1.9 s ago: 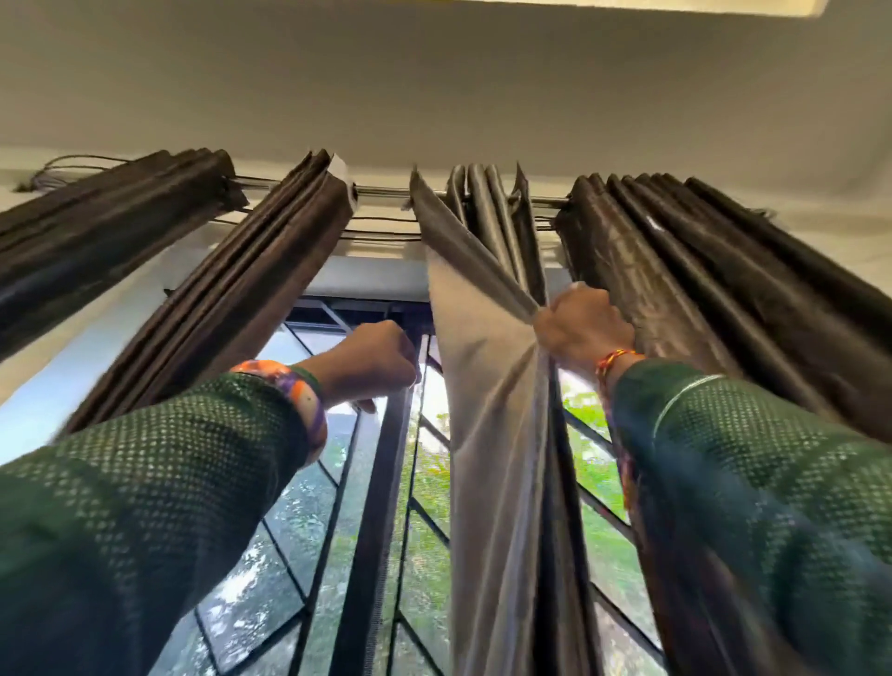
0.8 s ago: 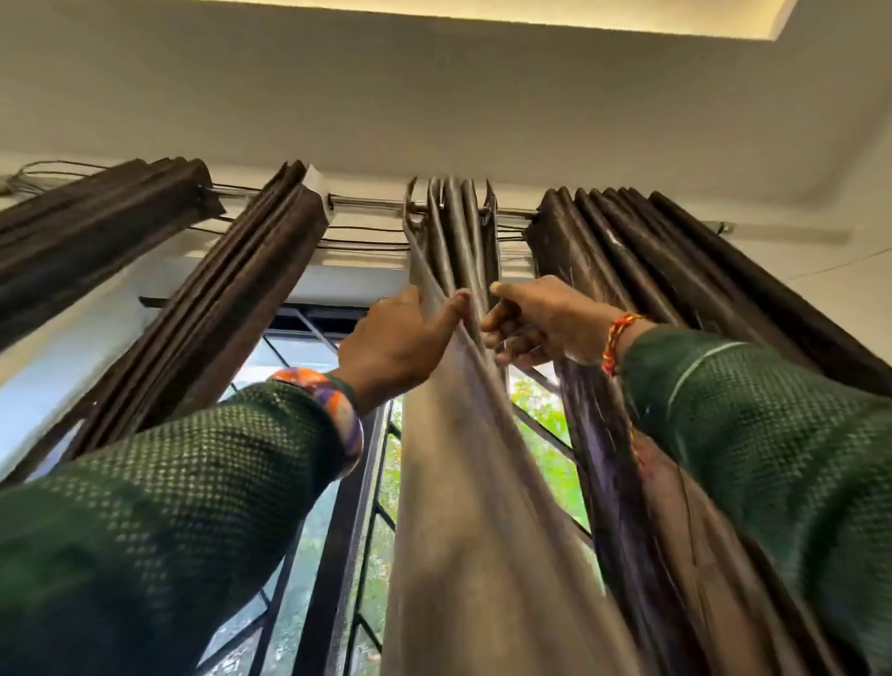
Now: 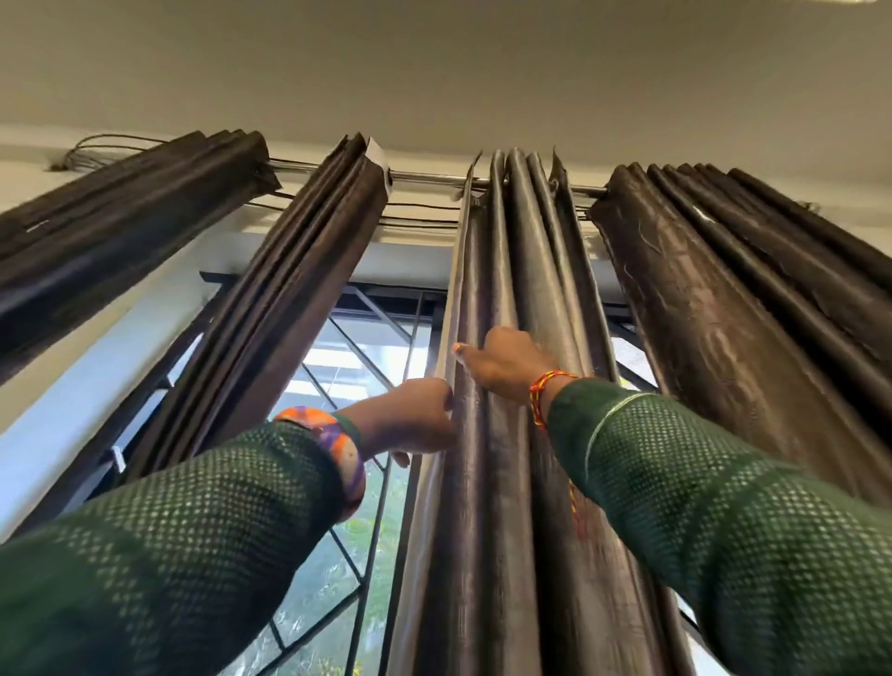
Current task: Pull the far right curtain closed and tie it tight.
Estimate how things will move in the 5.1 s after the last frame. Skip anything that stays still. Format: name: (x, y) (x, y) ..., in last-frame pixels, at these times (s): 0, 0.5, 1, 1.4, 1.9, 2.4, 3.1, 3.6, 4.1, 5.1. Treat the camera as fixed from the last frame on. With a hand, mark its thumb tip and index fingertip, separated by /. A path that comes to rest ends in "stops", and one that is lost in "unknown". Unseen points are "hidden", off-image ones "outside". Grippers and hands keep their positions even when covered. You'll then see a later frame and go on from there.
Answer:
grey curtain: (516, 418) (495, 372) (526, 381) (631, 399) (695, 421) (663, 481) (602, 613) outside outside outside
left hand: (458, 432)/(455, 414) (328, 378)/(352, 367) (305, 375)/(333, 360) (473, 362)/(482, 354) (573, 351)/(577, 335) (615, 360)/(586, 378) (529, 563)/(491, 530) outside outside unknown
right hand: (455, 344)/(477, 361) (382, 349)/(432, 309) (445, 373)/(450, 348) (632, 297)/(634, 286) (733, 278)/(724, 278) (623, 334)/(614, 310) (681, 512)/(677, 467) outside outside unknown

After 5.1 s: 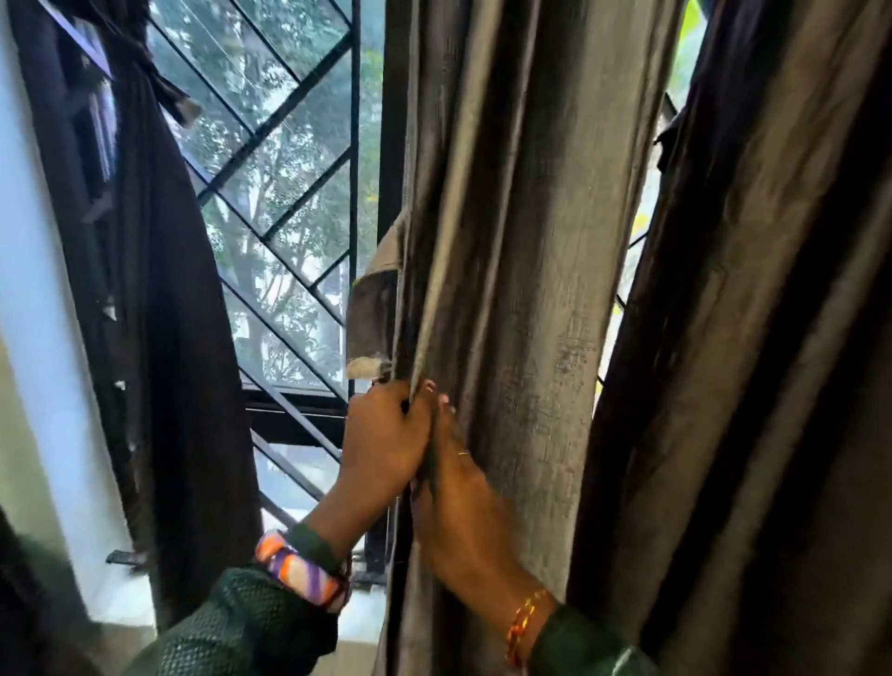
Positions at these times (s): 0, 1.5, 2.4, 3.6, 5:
grey curtain: (502, 307) (430, 349) (490, 364) (442, 375) (515, 200)
left hand: (426, 374)/(416, 406) (337, 410)/(327, 419) (406, 426)/(386, 432) (411, 426)/(391, 351) (579, 235)/(508, 209)
right hand: (414, 471)/(429, 391) (474, 381)/(522, 358) (371, 542)/(381, 466) (386, 609)/(402, 514) (453, 350)/(450, 310)

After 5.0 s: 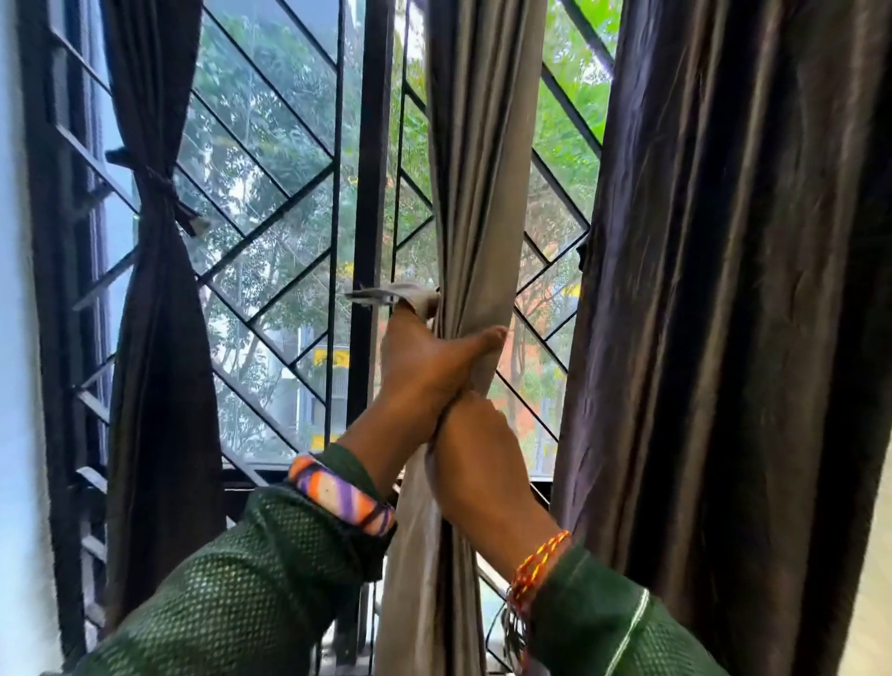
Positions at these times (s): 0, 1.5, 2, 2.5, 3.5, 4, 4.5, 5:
grey curtain: (471, 307) (494, 277) (476, 270) (433, 238) (418, 241) (377, 307) (403, 311) (415, 292)
left hand: (515, 333)/(467, 312) (517, 338)/(525, 292) (503, 321)/(522, 313) (487, 315)/(465, 300) (403, 267)/(410, 226) (409, 292)/(399, 282) (410, 332)/(406, 357) (377, 309)/(370, 322)
right hand: (432, 415)/(428, 384) (552, 317)/(550, 302) (538, 284)/(548, 276) (469, 225)/(475, 235) (419, 231)/(428, 241) (392, 377)/(379, 354) (414, 360)/(414, 356) (432, 332)/(427, 326)

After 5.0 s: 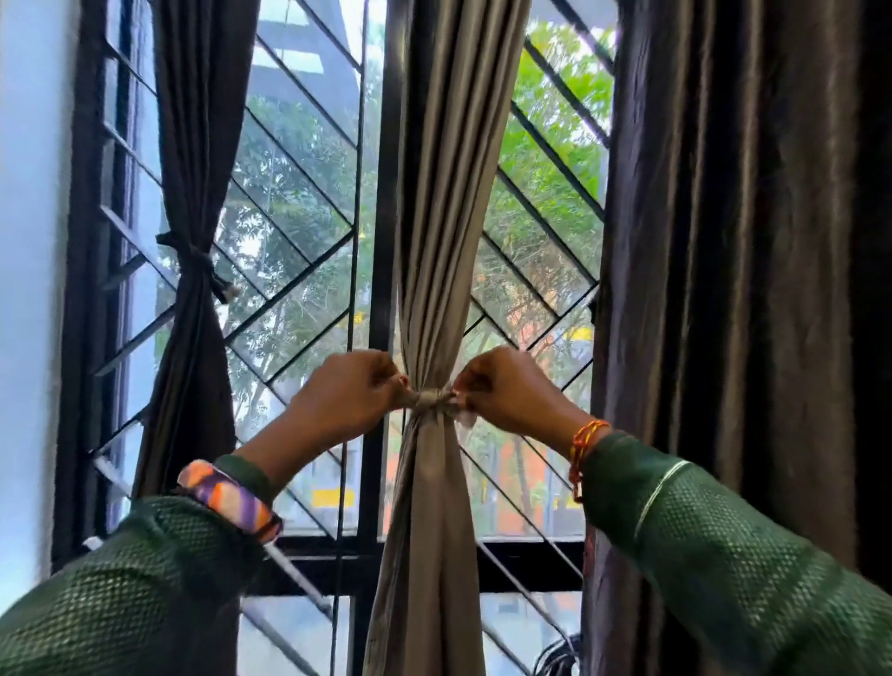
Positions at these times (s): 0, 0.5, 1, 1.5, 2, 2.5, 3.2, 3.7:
grey curtain: (432, 348) outside stops
shiny brown curtain: (676, 321) (676, 321) (676, 321) (780, 137) (775, 131) (747, 142) (713, 134) (726, 137)
shiny brown curtain: (822, 321) (822, 321) (822, 321) outside (852, 141) (783, 140) (876, 148) (855, 150)
left hand: (406, 373)/(399, 385) (553, 148)/(534, 156) (751, 28)/(720, 32) (737, 48)/(664, 32) (705, 65)/(690, 61) (784, 19)/(716, 45) (692, 82)/(696, 46) (728, 122)/(693, 61)
right hand: (458, 393)/(453, 387) (577, 189)/(567, 189) (825, 99)/(817, 99) (883, 89)/outside (779, 47)/(769, 46) (742, 16)/(714, 40) (867, 94)/(869, 63) (818, 103)/(827, 50)

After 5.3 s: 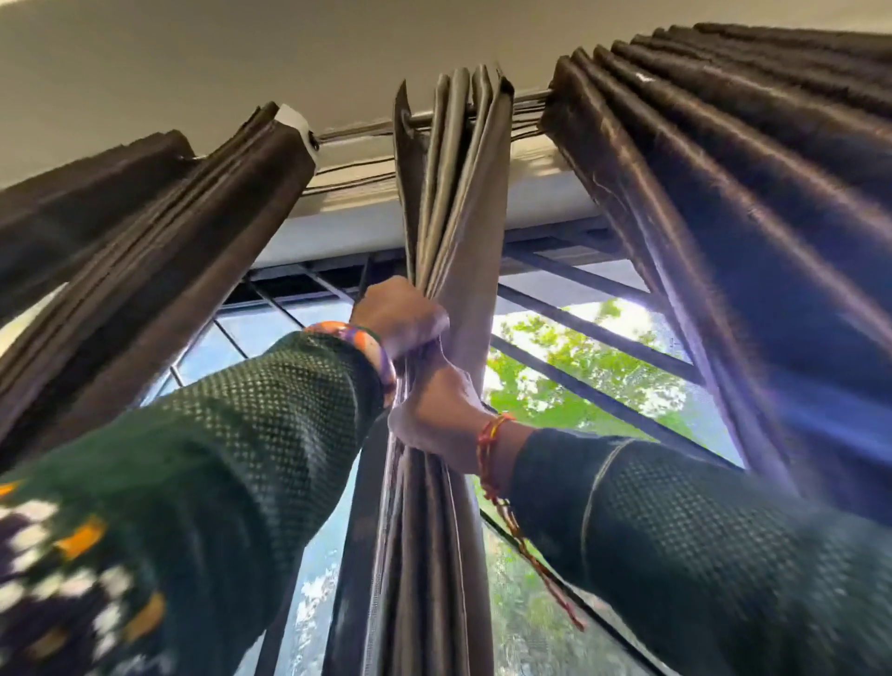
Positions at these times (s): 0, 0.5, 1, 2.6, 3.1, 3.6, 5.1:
grey curtain: (439, 362) (351, 347) (221, 349) (343, 302) stops
dark grey-brown curtain: (153, 293) (153, 293) (153, 293) outside outside outside hidden
left hand: (435, 317)/(414, 315) (302, 296)/(301, 289) (160, 264)/(165, 258) outside outside outside (698, 213)/(657, 184)

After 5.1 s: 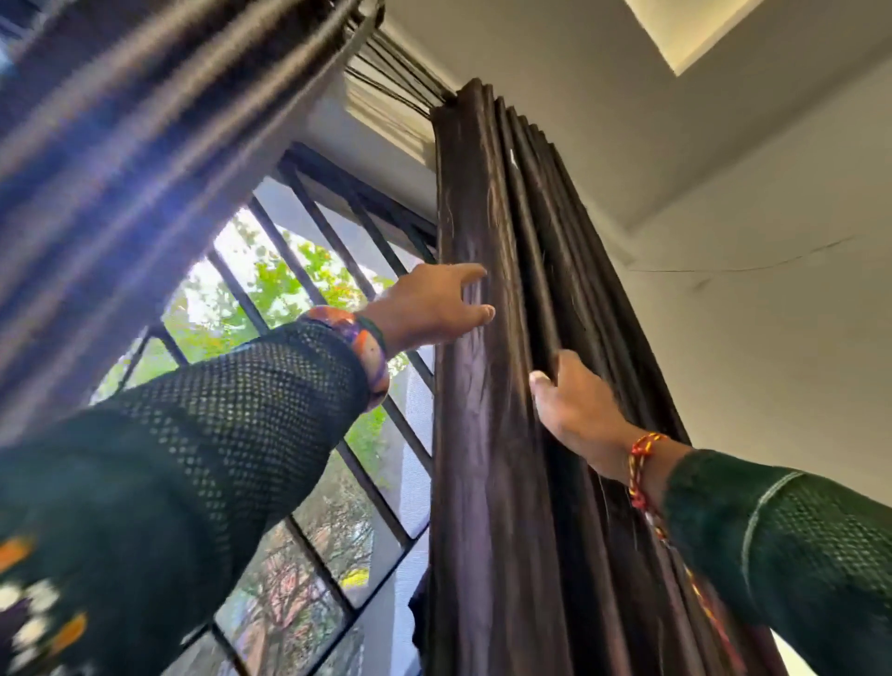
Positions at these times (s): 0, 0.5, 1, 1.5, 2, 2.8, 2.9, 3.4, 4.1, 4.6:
shiny brown curtain: (495, 390) (478, 408) (439, 385) (449, 344) (356, 257) (446, 364) (454, 380) (483, 616) outside outside
left hand: (493, 307)/(485, 270) (477, 347)/(454, 337) (397, 313)/(385, 297) (457, 247)/(439, 241) (371, 112)/(343, 103) (459, 279)/(435, 275) (463, 309)/(440, 301) (389, 594)/(439, 442) outside outside
right hand: (533, 370)/(549, 364) (433, 418)/(431, 410) (503, 362)/(533, 361) (464, 263)/(456, 250) (387, 152)/(377, 157) (451, 289)/(464, 262) (470, 329)/(486, 277) (517, 570)/(534, 454) outside outside

